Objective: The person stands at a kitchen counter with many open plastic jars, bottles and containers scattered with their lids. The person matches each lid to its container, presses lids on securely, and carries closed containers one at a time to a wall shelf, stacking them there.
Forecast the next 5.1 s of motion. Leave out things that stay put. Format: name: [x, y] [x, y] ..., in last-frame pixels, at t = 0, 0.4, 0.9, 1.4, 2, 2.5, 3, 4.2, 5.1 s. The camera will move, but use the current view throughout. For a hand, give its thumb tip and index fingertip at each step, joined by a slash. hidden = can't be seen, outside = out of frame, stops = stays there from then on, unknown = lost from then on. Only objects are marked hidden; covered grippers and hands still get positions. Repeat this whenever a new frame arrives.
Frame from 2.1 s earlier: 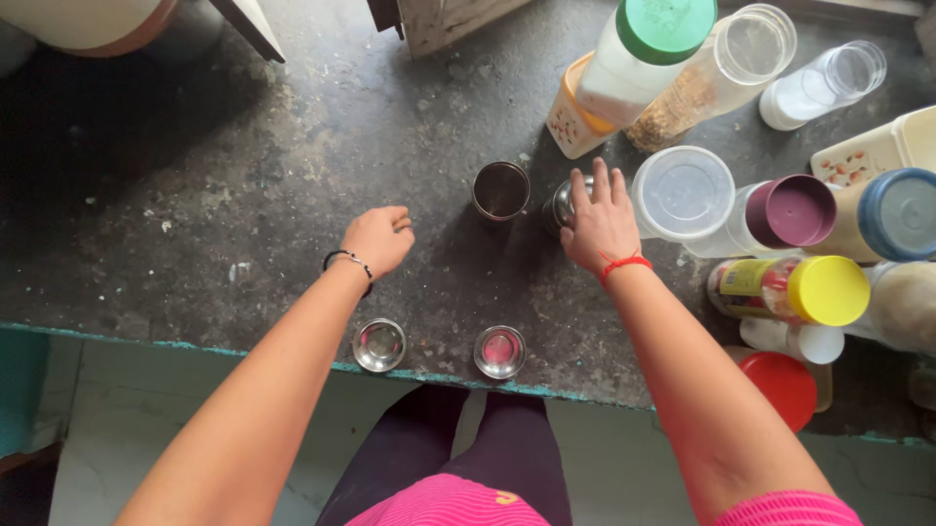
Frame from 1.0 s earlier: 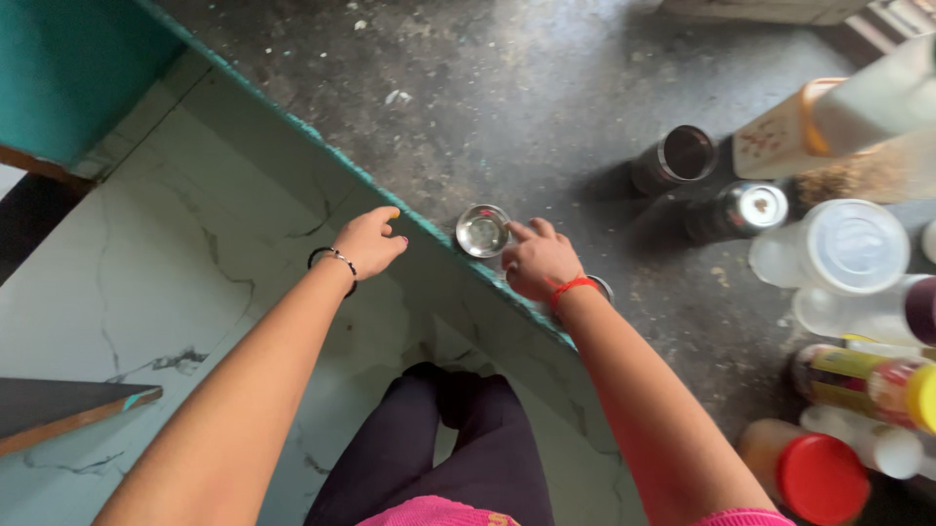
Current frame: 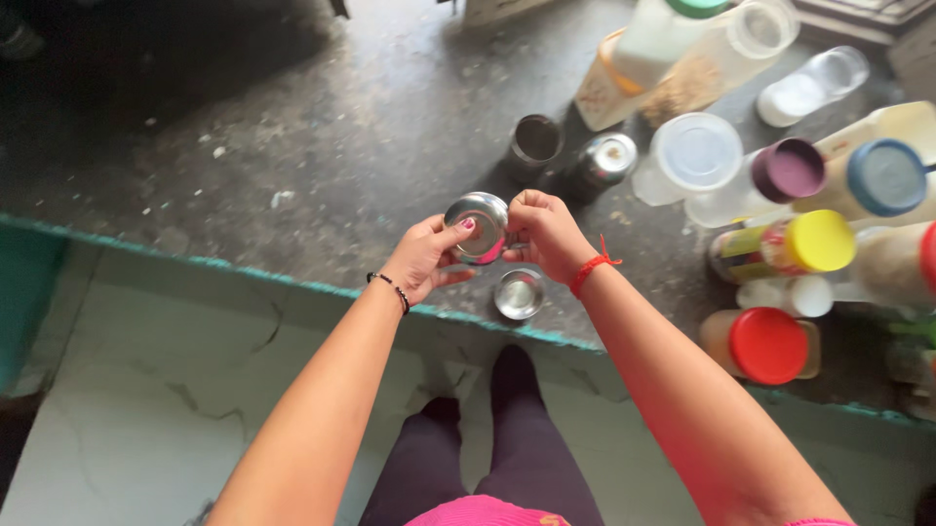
round steel lid: [477, 228] [484, 169] [471, 173] [485, 116] [720, 50] [821, 109] [836, 136] [800, 142] [739, 127]
steel canister: [534, 146] [534, 146] [524, 163] [594, 91] [744, 124] [816, 207] [750, 149] [762, 145] [695, 148]
left hand: [471, 224]/[471, 227] [489, 177]/[472, 168] [474, 168]/[471, 153] [554, 169]/[504, 125] [709, 186]/[730, 92] [751, 246]/[824, 165] [712, 200]/[760, 116] [791, 157]/[760, 99] [717, 130]/[655, 107]
right hand: [510, 215]/[512, 214] [573, 175]/[566, 148] [539, 180]/[542, 179] [592, 115]/[603, 106] [827, 84]/[827, 79] [811, 118]/[788, 102] [793, 189]/[812, 110] [832, 131]/[742, 137] [692, 175]/[740, 100]

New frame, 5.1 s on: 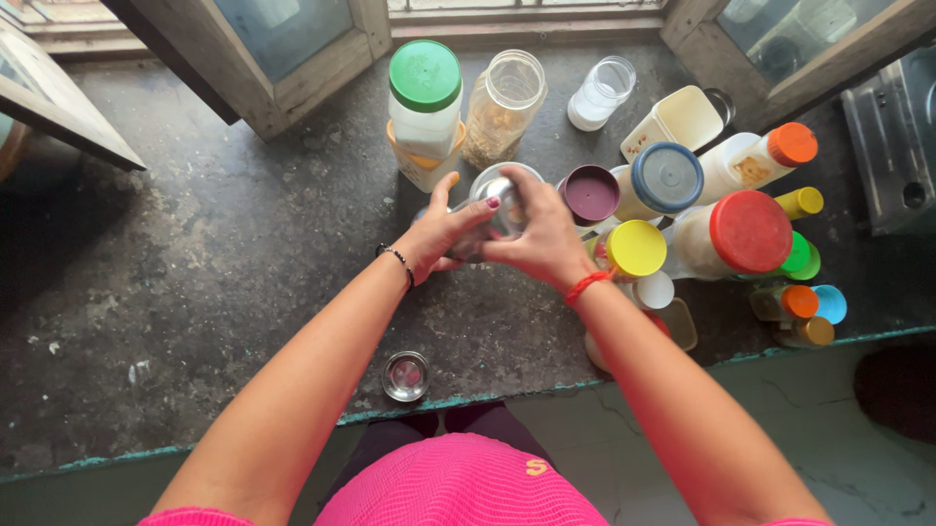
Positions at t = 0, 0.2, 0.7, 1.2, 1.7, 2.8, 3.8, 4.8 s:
round steel lid: [503, 200] [592, 174] [612, 164] [628, 163] stops
steel canister: [481, 222] [562, 191] [587, 189] [595, 189] stops
square pale orange plastic lid: [679, 324] [679, 324] [679, 324] [679, 324] [679, 324] [679, 324] [755, 322] [543, 177]
left hand: [488, 207]/[449, 178] [491, 190]/[447, 160] [479, 192]/[456, 175] [509, 179]/[503, 175] [646, 195]/[669, 219] [568, 284]/[551, 272] [572, 287]/[559, 280] [512, 163]/[512, 161]
right hand: [486, 248]/[502, 169] [556, 213]/[593, 144] [580, 202]/[634, 126] [660, 187]/[662, 173] [625, 254]/[662, 212] [695, 324]/[722, 305] [756, 302]/[755, 302] [677, 149]/[668, 156]

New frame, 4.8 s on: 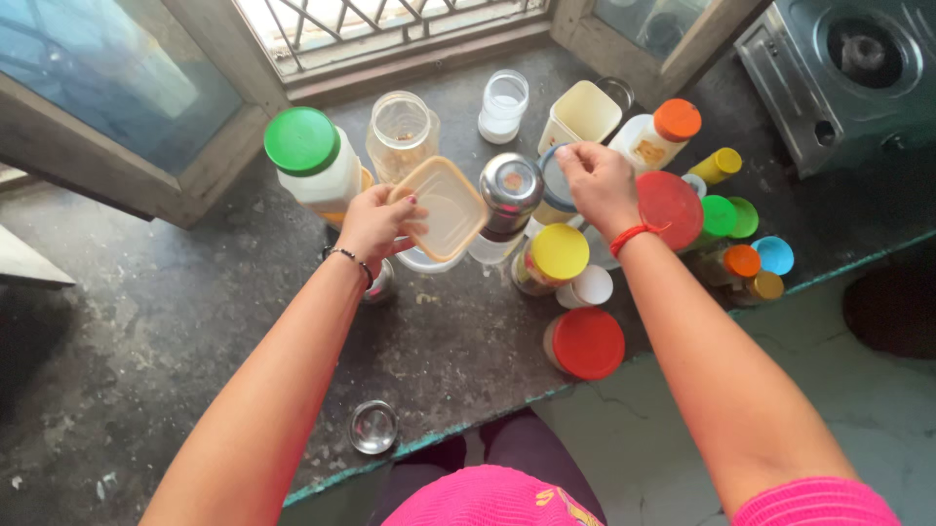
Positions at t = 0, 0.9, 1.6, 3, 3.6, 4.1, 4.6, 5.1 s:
square pale orange plastic lid: [440, 209] [422, 138] [412, 138] [405, 189] [436, 167] [456, 130] [411, 142] [401, 185]
cream square plastic container with floral print: [581, 118] [582, 127] [562, 26] [394, 212] [394, 212] [377, 185] [336, 200] [346, 206]
left hand: [413, 200]/[414, 197] [401, 140]/[402, 140] [387, 143]/[390, 141] [357, 178]/[374, 185] [397, 193]/[372, 157] [417, 244]/[386, 220] [430, 244]/[325, 148] [432, 226]/[362, 145]
right hand: [562, 152]/[559, 158] [539, 150]/[557, 165] [565, 56]/[554, 53] [465, 207]/[449, 172] [435, 168]/[455, 126] [503, 131]/[500, 83] [465, 120]/[420, 111] [407, 215]/[416, 146]

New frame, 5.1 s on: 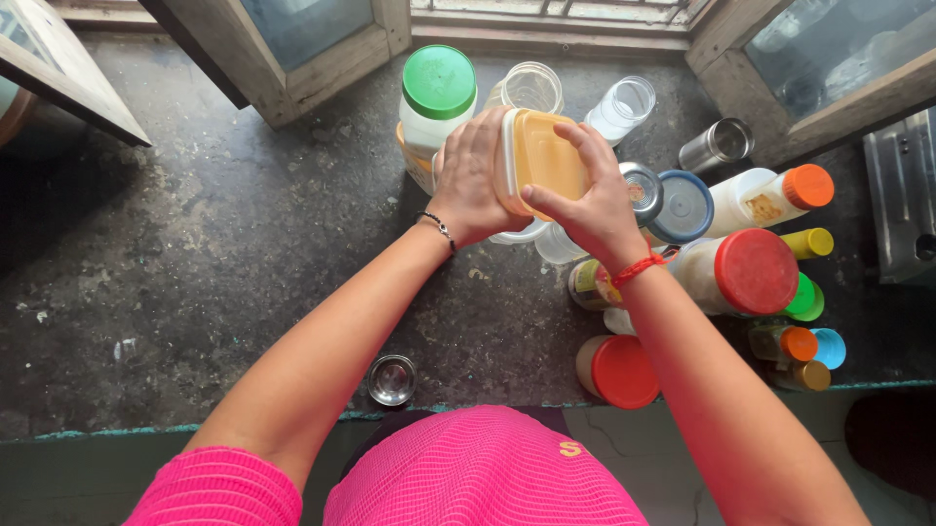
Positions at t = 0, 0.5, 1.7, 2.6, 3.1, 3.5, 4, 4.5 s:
square pale orange plastic lid: [550, 164] [553, 164] [560, 141] [552, 133] [566, 164] [566, 140] [549, 141] [533, 178]
cream square plastic container with floral print: [505, 168] [507, 171] [535, 186] [523, 167] [530, 169] [532, 171] [527, 192] [488, 214]
left hand: [537, 212]/[505, 108] [539, 212]/[512, 111] [512, 140]/[532, 108] [527, 216]/[495, 92] [530, 219]/[534, 115] [532, 217]/[532, 119] [501, 232]/[533, 114] [457, 230]/[516, 157]
right hand: [525, 194]/[557, 128] [524, 192]/[558, 136] [615, 155]/[535, 153] [626, 103]/[579, 109] [578, 119]/[582, 97] [548, 134]/[592, 99] [639, 150]/[532, 143] [603, 167]/[504, 173]

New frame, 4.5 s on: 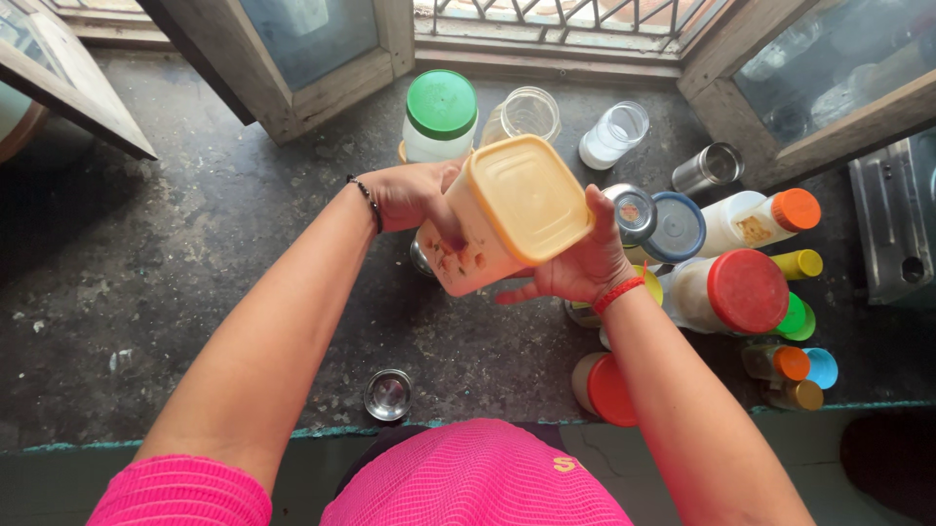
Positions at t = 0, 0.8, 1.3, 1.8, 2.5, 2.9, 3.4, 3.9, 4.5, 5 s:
square pale orange plastic lid: [532, 197] [509, 166] [492, 177] [338, 162] [329, 199] stops
cream square plastic container with floral print: [488, 231] [498, 206] [483, 209] [364, 189] [336, 214] [336, 206] stops
left hand: [458, 246]/[515, 176] [467, 166]/[485, 137] [484, 167]/[458, 109] [388, 213]/[334, 118] [370, 233]/[325, 164] [371, 220]/[327, 152] [370, 236]/[342, 175] [564, 184]/[563, 150] [638, 131]/[625, 113] [572, 136]/[556, 127]
right hand: [599, 188]/[504, 191] [593, 153]/[510, 174] [547, 166]/[516, 174] [493, 136]/[475, 152] [530, 156]/[529, 165] [517, 159]/[518, 168] [529, 203]/[528, 212] [674, 185]/[665, 188] [753, 129]/[758, 129] [651, 75]/[646, 75]

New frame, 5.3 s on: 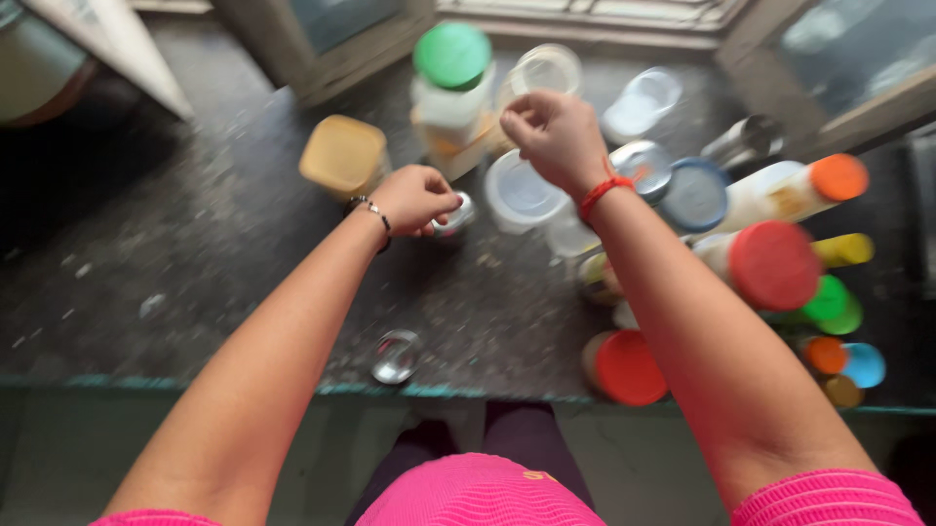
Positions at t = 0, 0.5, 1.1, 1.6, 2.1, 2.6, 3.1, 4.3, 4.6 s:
round steel lid: [395, 357] [395, 357] [402, 326] [536, 175] [659, 72] [637, 65] [633, 74] [631, 60] [542, 98]
steel canister: [743, 143] [743, 143] [743, 143] [743, 143] [743, 143] [743, 143] [743, 155] [753, 49] [624, 112]
left hand: [461, 200]/[450, 206] [342, 342]/[336, 339] [364, 322]/[355, 318] [502, 123]/[544, 154] [661, 42]/[655, 48] [642, 43]/[629, 57] [638, 55]/[626, 70] [632, 33]/[628, 55] [534, 104]/[523, 71]
right hand: [508, 119]/[510, 118] [413, 351]/[407, 312] [424, 312]/[427, 303] [559, 174]/[563, 175] [759, 73]/[757, 82] [703, 139]/[719, 139] [677, 158]/[693, 166] [758, 51]/[772, 42] [640, 115]/[653, 100]

